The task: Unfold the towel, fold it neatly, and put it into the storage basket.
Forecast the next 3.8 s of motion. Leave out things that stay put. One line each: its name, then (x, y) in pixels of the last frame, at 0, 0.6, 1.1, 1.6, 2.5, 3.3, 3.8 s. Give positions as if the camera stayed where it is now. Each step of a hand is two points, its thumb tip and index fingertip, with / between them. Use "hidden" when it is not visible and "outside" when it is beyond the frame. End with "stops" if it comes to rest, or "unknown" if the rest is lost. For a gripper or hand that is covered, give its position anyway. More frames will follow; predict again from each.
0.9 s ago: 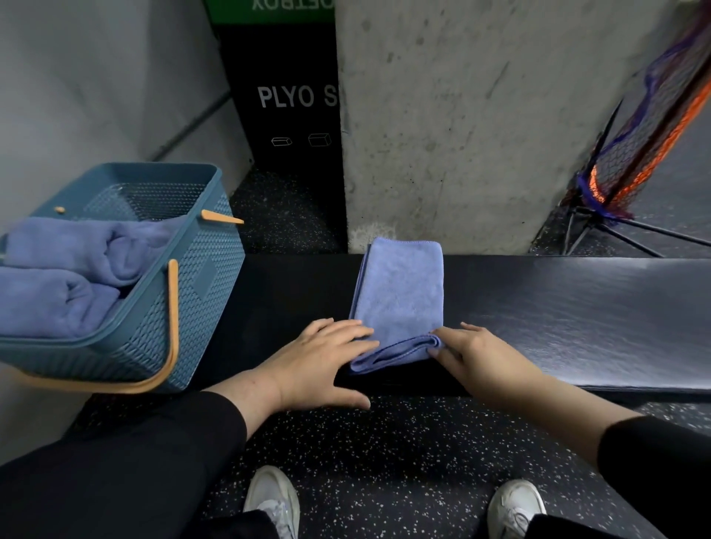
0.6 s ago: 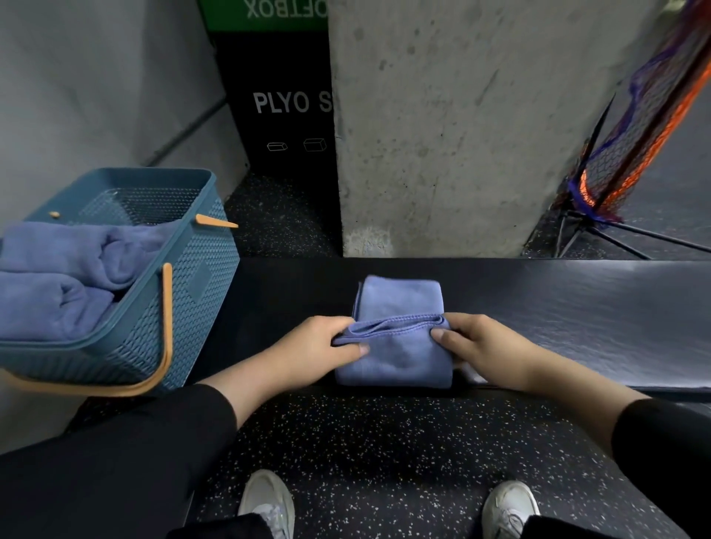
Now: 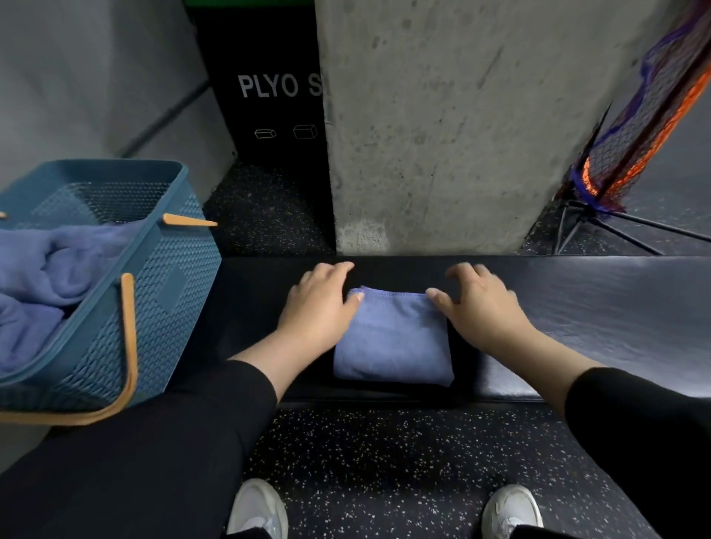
blue towel: (393, 337) (394, 341) (395, 334) (395, 334) (398, 347) (356, 295) (72, 131)
left hand: (359, 290)/(350, 262) (369, 334)/(368, 298) (376, 377)/(378, 331) (367, 325)/(355, 324) (377, 334)/(381, 322) (331, 253)/(322, 238) outside
right hand: (430, 291)/(449, 281) (428, 354)/(416, 315) (432, 358)/(425, 345) (423, 334)/(430, 316) (412, 352)/(407, 323) (360, 292)/(350, 276) (77, 105)/(74, 111)

